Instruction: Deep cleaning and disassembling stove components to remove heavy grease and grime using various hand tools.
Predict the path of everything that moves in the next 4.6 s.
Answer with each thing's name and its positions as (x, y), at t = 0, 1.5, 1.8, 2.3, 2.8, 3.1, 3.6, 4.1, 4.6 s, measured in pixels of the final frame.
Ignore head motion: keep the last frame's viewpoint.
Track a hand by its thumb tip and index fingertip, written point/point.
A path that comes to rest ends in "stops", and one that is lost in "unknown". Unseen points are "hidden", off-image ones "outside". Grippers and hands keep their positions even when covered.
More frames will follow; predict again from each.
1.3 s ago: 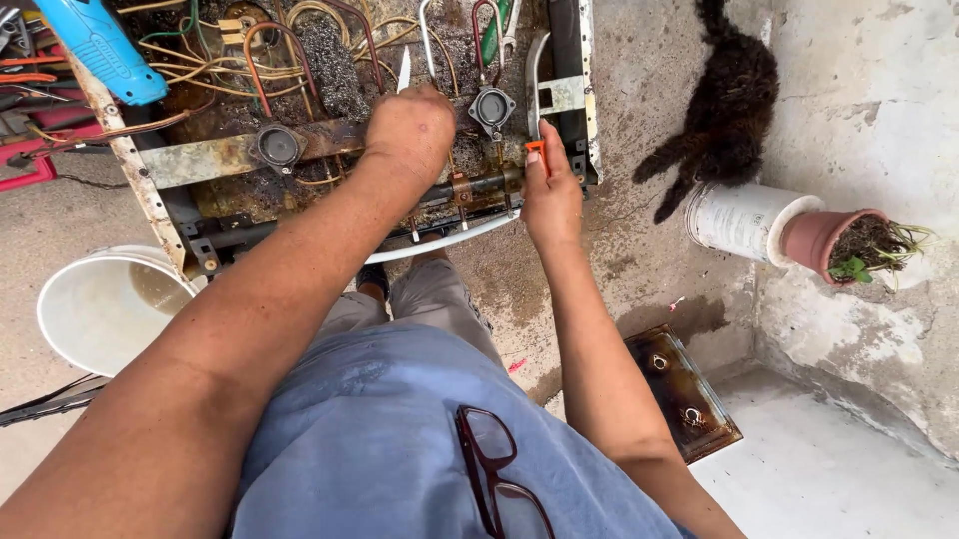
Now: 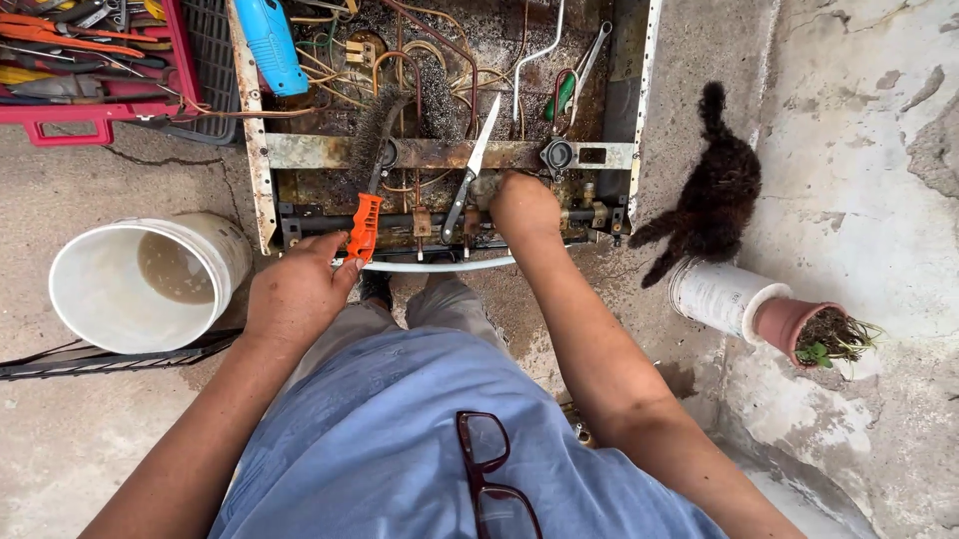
dirty gray rag: (485, 189) (590, 146) (626, 144) (643, 120) (628, 145) (629, 143) (610, 229) (565, 209) (656, 182)
left hand: (356, 263)/(342, 236) (419, 347)/(400, 336) (412, 360)/(392, 353) (431, 353)/(411, 348) (445, 333)/(425, 325) (448, 337)/(424, 329) (452, 347)/(433, 338) (456, 352)/(437, 341) (494, 346)/(477, 322)
right hand: (501, 196)/(505, 199) (596, 183)/(604, 157) (641, 164)/(635, 147) (651, 134)/(655, 132) (634, 150)/(639, 148) (639, 152)/(632, 147) (631, 234)/(613, 219) (590, 212)/(567, 211) (677, 175)/(655, 153)

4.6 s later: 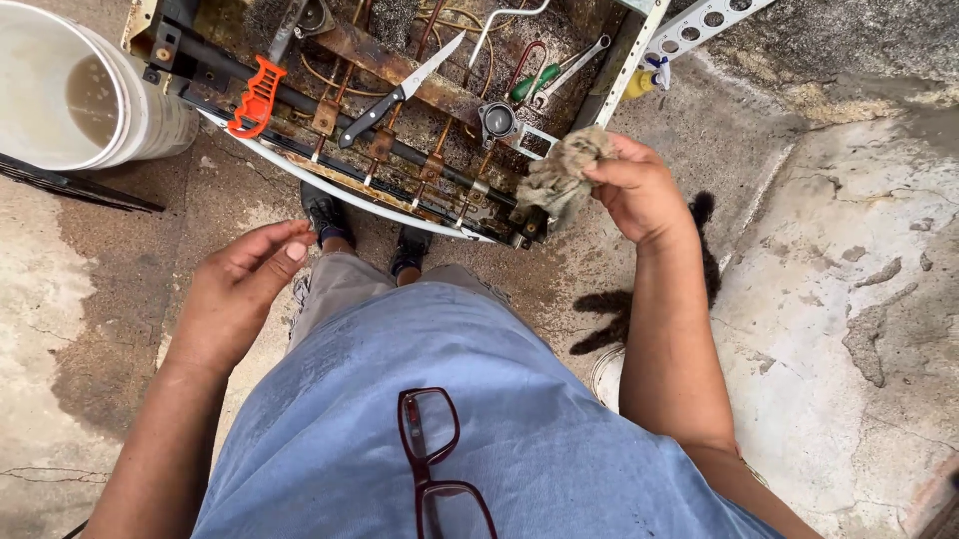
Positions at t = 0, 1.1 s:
dirty gray rag: (563, 174) (519, 136)
left hand: (305, 249)/(309, 225) (426, 40)/(567, 92)
right hand: (584, 171)/(574, 143) (510, 156)/(516, 119)

